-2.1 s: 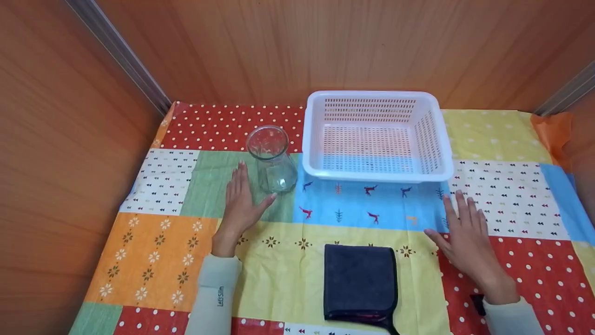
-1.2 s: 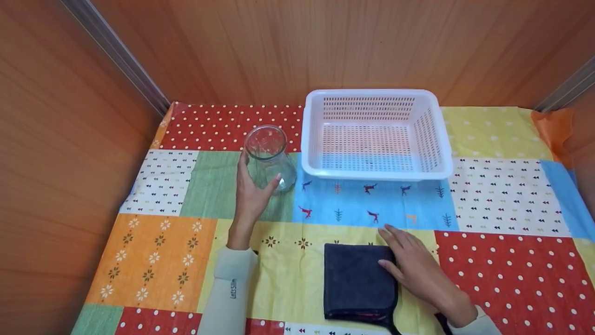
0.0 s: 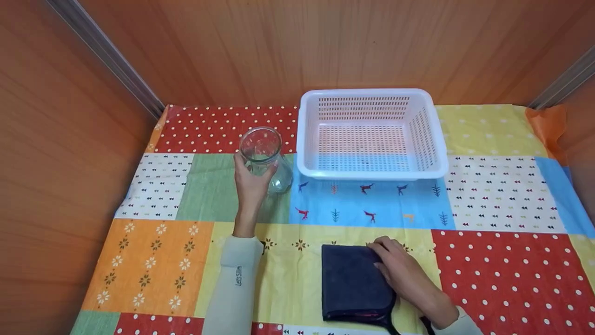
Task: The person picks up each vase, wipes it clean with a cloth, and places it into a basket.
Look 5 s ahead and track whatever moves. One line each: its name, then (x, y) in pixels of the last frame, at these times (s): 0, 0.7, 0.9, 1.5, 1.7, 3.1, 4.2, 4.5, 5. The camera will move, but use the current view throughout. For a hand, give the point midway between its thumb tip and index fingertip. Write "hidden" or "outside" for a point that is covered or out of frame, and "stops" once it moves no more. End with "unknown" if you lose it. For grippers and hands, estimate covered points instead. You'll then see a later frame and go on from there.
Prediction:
clear glass vase: (267, 162) (267, 162) (267, 162) (267, 166) (268, 170) (283, 196) (305, 213) (314, 218) (323, 220)
dark navy cloth: (358, 283) (358, 283) (357, 283) (359, 281) (361, 278) (353, 258) (349, 246) (349, 244) (352, 242)
left hand: (257, 153) (258, 150) (258, 150) (258, 156) (260, 159) (277, 189) (301, 207) (310, 211) (321, 217)
right hand: (366, 255) (368, 254) (370, 254) (372, 252) (374, 250) (371, 235) (369, 227) (370, 225) (371, 216)

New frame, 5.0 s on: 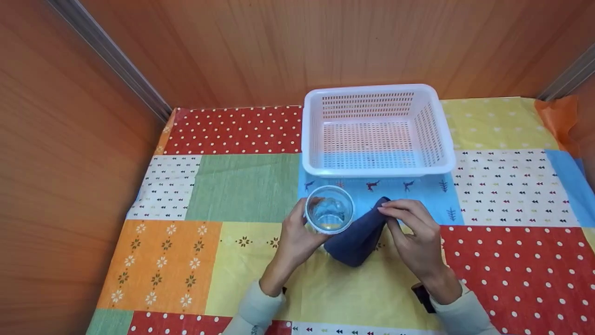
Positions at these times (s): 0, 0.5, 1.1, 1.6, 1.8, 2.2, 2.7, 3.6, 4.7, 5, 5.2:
clear glass vase: (330, 218) (341, 221) (341, 221) (342, 221) (342, 221) stops
dark navy cloth: (359, 238) (368, 235) (369, 233) (368, 236) stops
left hand: (327, 215) (339, 217) stops
right hand: (377, 212) (374, 204) (375, 208) (370, 224) (366, 225) (366, 224) (370, 220) (370, 218) (367, 232) (366, 230) (367, 227)

